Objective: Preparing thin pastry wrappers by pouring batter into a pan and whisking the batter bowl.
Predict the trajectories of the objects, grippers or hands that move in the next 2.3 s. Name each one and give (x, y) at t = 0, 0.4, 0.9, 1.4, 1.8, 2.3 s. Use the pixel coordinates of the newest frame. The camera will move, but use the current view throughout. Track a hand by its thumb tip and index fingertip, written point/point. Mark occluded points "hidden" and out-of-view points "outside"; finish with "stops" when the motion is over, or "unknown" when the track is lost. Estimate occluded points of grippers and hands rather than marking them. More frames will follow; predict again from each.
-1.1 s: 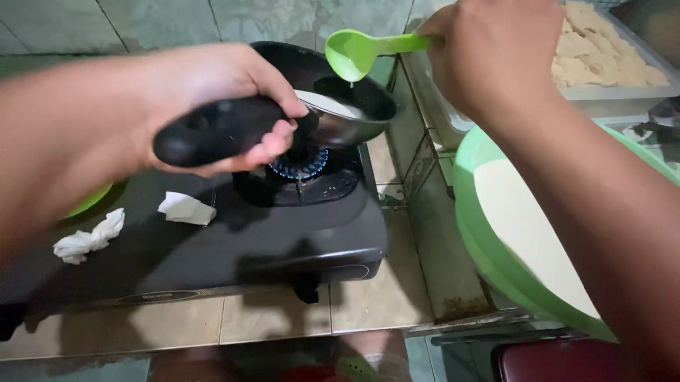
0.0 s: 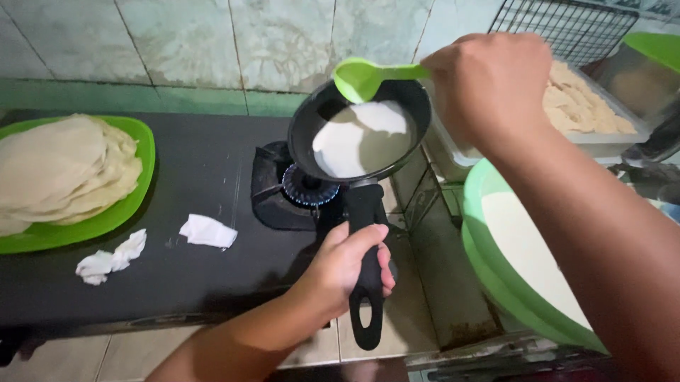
black frying pan: (359, 127) (321, 94) (316, 97) (309, 146) (315, 157) (311, 156)
green plastic ladle: (377, 75) (359, 70) (405, 80) (567, 205) (581, 254) (575, 274)
left hand: (381, 227)/(381, 237) (343, 232)/(335, 237) (298, 229)/(277, 236) (304, 235)/(297, 247) (308, 231)/(302, 243) (306, 225)/(303, 240)
right hand: (451, 74)/(434, 68) (436, 88)/(438, 73) (496, 105)/(493, 103) (674, 241)/(675, 234) (673, 295)/outside (663, 318)/(664, 301)

